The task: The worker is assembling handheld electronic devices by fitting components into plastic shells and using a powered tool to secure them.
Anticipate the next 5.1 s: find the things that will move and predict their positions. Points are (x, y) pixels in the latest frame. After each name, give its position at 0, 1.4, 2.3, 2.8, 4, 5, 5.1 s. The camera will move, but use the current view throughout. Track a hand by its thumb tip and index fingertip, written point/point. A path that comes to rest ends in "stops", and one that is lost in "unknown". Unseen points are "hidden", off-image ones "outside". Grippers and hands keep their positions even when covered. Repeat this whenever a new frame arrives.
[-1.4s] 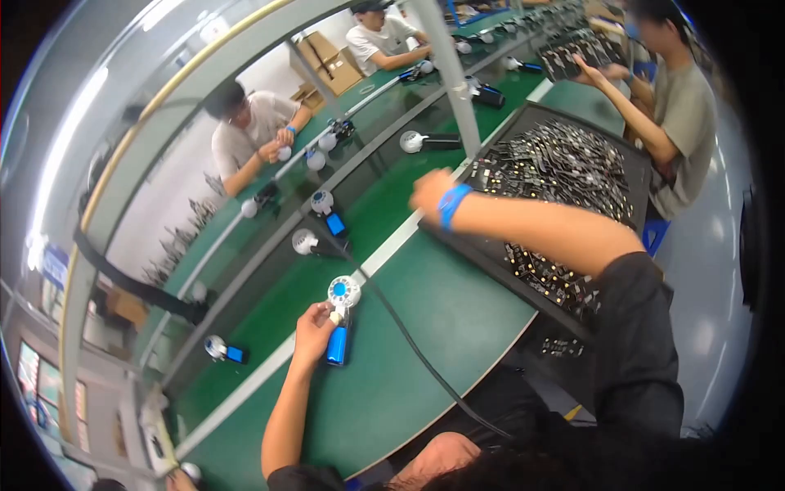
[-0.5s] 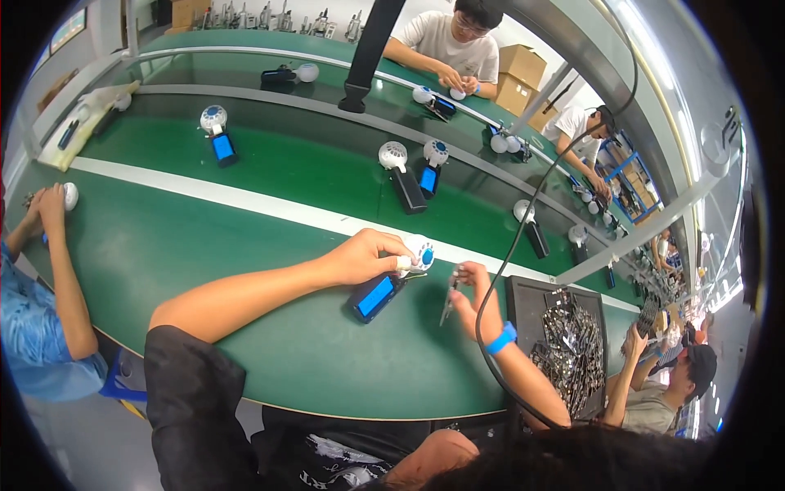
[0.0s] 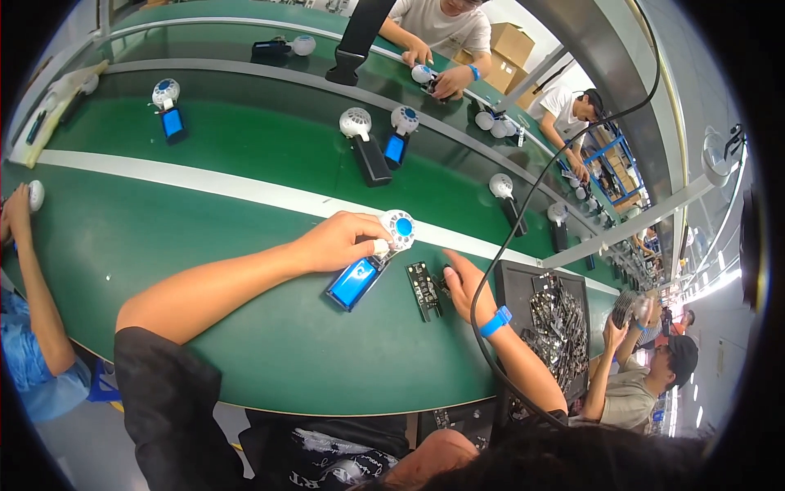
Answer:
white-headed handheld fan with blue battery: (372, 259) (361, 251) (325, 233) (350, 70) hidden hidden hidden
white-headed handheld fan with blue battery: (400, 135) (400, 135) (400, 135) (400, 135) (352, 237) (362, 234) (364, 235)
small black circuit board: (446, 281) (384, 236) (383, 211) hidden hidden hidden hidden
small black circuit board: (423, 291) (423, 291) (423, 291) (423, 291) (392, 285) (432, 247) (435, 244)
left hand: (378, 248)/(390, 246) (365, 237)/(367, 230) (387, 215)/(383, 211) (325, 49)/(317, 48) (362, 216)/(365, 216) (369, 221)/(378, 220) (370, 221)/(380, 219)
right hand: (442, 278)/(447, 251) (391, 236)/(383, 215) (390, 224)/(384, 217) (425, 233)/(424, 228) (395, 285)/(388, 266) (451, 250)/(455, 241) (430, 243)/(432, 231)

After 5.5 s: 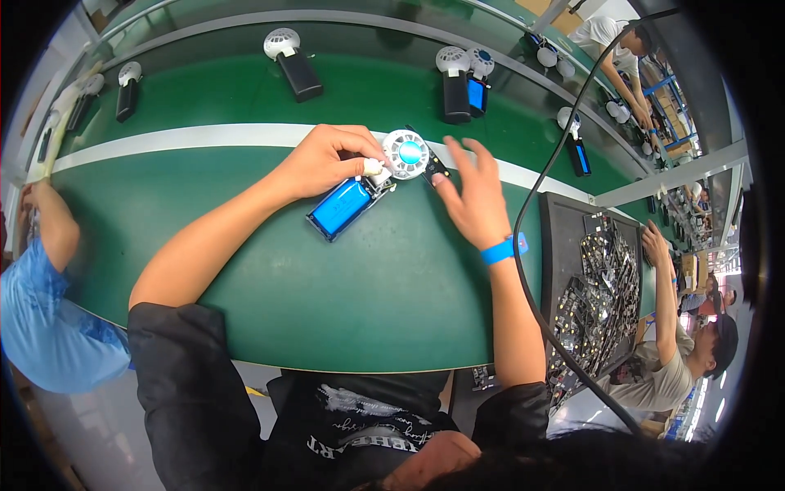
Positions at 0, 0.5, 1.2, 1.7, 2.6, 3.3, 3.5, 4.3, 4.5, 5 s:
white-headed handheld fan with blue battery: (368, 185) (360, 199) (353, 191) (345, 193) (229, 74) (301, 8) (301, 8) (244, 25) (252, 29) outside
white-headed handheld fan with blue battery: (454, 82) (454, 82) (454, 82) (454, 82) (454, 82) (272, 72) (270, 108) (380, 186) stops
small black circuit board: (432, 161) (444, 179) (399, 176) (393, 179) hidden hidden hidden hidden hidden hidden
small black circuit board: hidden hidden hidden hidden hidden hidden hidden (595, 221) (599, 221) (528, 196)
left hand: (372, 169)/(385, 166) (379, 174)/(381, 166) (380, 173)/(375, 167) (375, 180)/(370, 174) (197, 58)/(205, 85) (257, 80)/(254, 69) (258, 111)/(265, 107) (260, 100)/(258, 110) (232, 15)/(223, 20) (357, 133)/(356, 127)
right hand: (441, 175)/(456, 147) (439, 191)/(445, 161) (411, 199)/(399, 160) (408, 204)/(394, 164) (382, 188)/(372, 165) (385, 189)/(374, 170) (443, 184)/(430, 162) (604, 238)/(606, 226) (606, 234)/(609, 225) (538, 215)/(538, 173)

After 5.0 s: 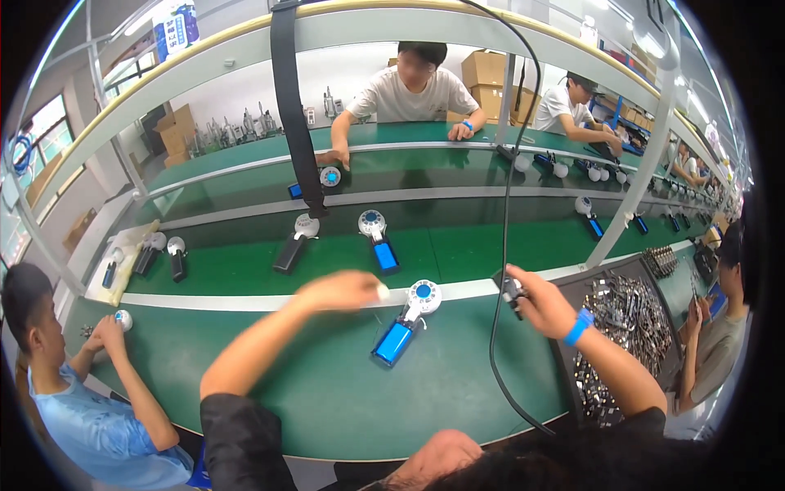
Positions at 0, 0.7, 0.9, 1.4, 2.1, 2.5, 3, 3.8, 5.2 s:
white-headed handheld fan with blue battery: (406, 323) (419, 323) (417, 325) (399, 325) (391, 323) (387, 324) (385, 325) (381, 326) (393, 321)
small black circuit board: (510, 292) (490, 352) (479, 325) (416, 296) (401, 307) (400, 308) (402, 310) (401, 315) (391, 306)
left hand: (377, 288)/(376, 283) (415, 308)/(419, 300) (414, 307)/(419, 300) (400, 310)/(402, 305) (392, 307)/(390, 301) (388, 306)/(386, 302) (389, 308)/(387, 304) (387, 312)/(386, 305) (386, 313)/(390, 293)
right hand: (525, 303)/(510, 272) (505, 344)/(484, 337) (483, 337)/(468, 316) (415, 302)/(412, 280) (420, 318)/(402, 290) (420, 322)/(399, 292) (418, 327)/(399, 297) (421, 325)/(398, 299) (426, 327)/(397, 302)

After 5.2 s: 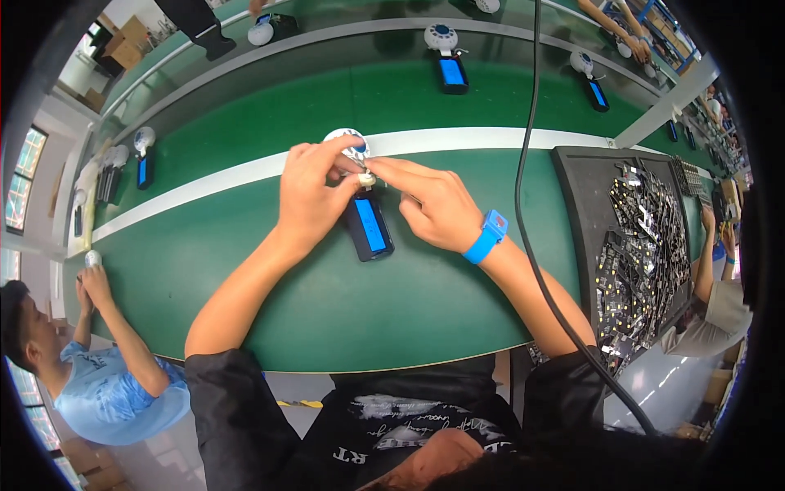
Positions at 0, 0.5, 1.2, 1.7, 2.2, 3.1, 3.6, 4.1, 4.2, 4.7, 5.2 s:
white-headed handheld fan with blue battery: (361, 196) (386, 194) (269, 25) (329, 1) (329, 1) hidden hidden hidden hidden hidden hidden
white-headed handheld fan with blue battery: (446, 58) (446, 58) (446, 58) (480, 115) (422, 174) (348, 187) (342, 191) (346, 193) (336, 191) (437, 291) (310, 0)
small black circuit board: hidden hidden hidden hidden (381, 130) (397, 182) (412, 188) (414, 189) (405, 188) (391, 195) hidden
left hand: (359, 177)/(361, 149) (371, 163)/(371, 143) (301, 34)/(295, 41) (391, 92)/(383, 95) (359, 166)/(364, 160) (373, 195)/(373, 186) (387, 195)/(382, 186) (392, 196)/(388, 190) (389, 195)/(384, 189) (391, 189)/(389, 171) (293, 35)/(290, 41)
right hand: (415, 195)/(372, 163) (411, 188)/(377, 161) (636, 226)/(636, 197) (636, 222)/(638, 197) (388, 161)/(388, 126) (404, 212)/(399, 163) (424, 218)/(414, 168) (430, 218)/(409, 175) (425, 214)/(403, 172) (415, 226)/(389, 189) (573, 307)/(582, 269)

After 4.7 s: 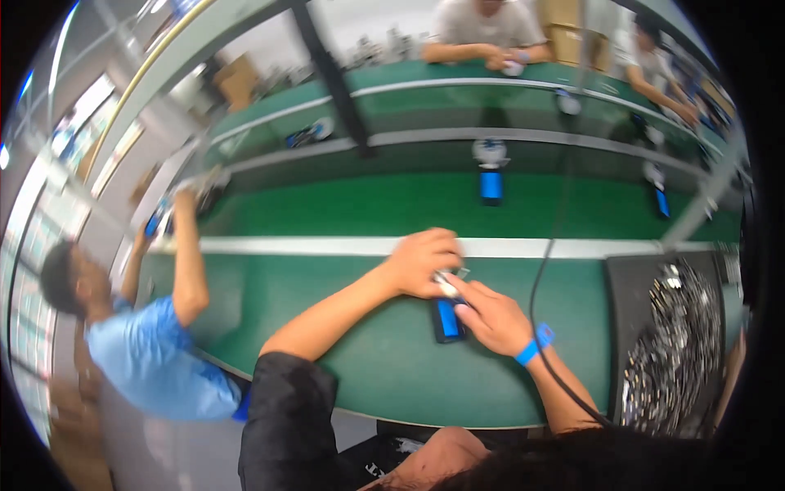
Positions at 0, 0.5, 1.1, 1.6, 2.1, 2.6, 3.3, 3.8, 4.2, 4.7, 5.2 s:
white-headed handheld fan with blue battery: (445, 295) (381, 113) hidden hidden hidden hidden hidden hidden hidden hidden hidden
white-headed handheld fan with blue battery: (491, 169) (491, 169) (481, 266) (444, 300) (407, 275) (414, 278) (399, 283) (431, 313) (356, 147) hidden hidden
white-headed handheld fan with blue battery: (657, 189) (657, 189) (657, 189) (657, 189) (657, 189) (657, 189) (657, 189) (657, 189) (657, 189) (489, 167) (449, 269)
small black circuit board: hidden hidden hidden (512, 298) (488, 262) (464, 281) (448, 299) (445, 308) hidden hidden hidden
left hand: (453, 279)/(454, 264) (391, 131)/(388, 135) (459, 253)/(465, 240) (453, 297)/(464, 291) (415, 285)/(428, 278) (428, 286)/(431, 278) (432, 289)/(429, 280) (431, 303)/(443, 279) (336, 142)/(345, 154) (500, 158)/(491, 155) (437, 248)/(445, 243)
right hand: (465, 310)/(451, 277) (592, 393)/(603, 358) (646, 300)/(651, 291) (519, 296)/(518, 284) (487, 265)/(495, 255) (465, 289)/(451, 263) (455, 306)/(435, 284) (449, 304)/(432, 296) (520, 286)/(520, 261) (615, 370)/(622, 344) (645, 339)/(645, 322)

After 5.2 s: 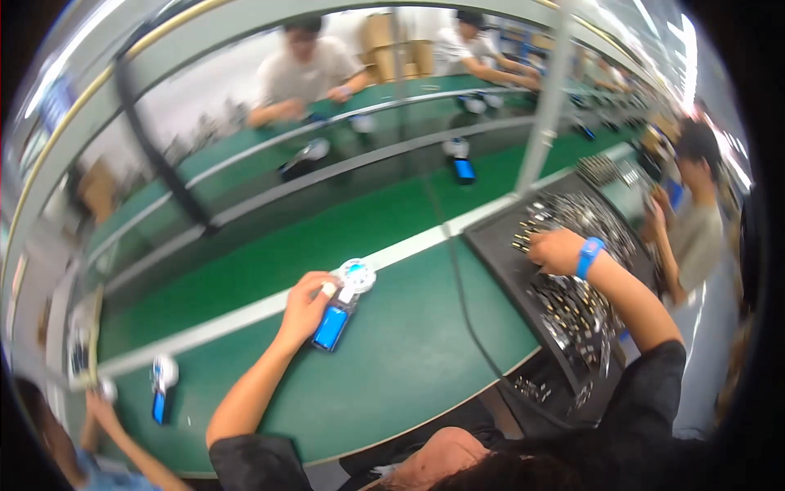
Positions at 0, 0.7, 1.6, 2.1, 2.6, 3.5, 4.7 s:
white-headed handheld fan with blue battery: (342, 303) (272, 326) (272, 314) (284, 319) (284, 320) (264, 187) hidden
white-headed handheld fan with blue battery: (460, 160) (460, 160) (460, 160) (460, 160) (460, 160) (460, 160) (319, 317)
small black circuit board: (527, 237) (363, 271) (374, 289) (343, 311) (330, 316) hidden hidden
left hand: (321, 287)/(327, 280) (316, 289)/(324, 283) (313, 301)/(311, 293) (320, 309)/(317, 306) (323, 320)/(315, 312) (228, 188)/(232, 201) (308, 299)/(309, 298)
right hand: (543, 272)/(536, 260) (369, 272)/(358, 262) (386, 295)/(369, 272) (351, 317)/(328, 289) (352, 326)/(325, 306) (522, 269)/(514, 245) (460, 258)/(447, 248)

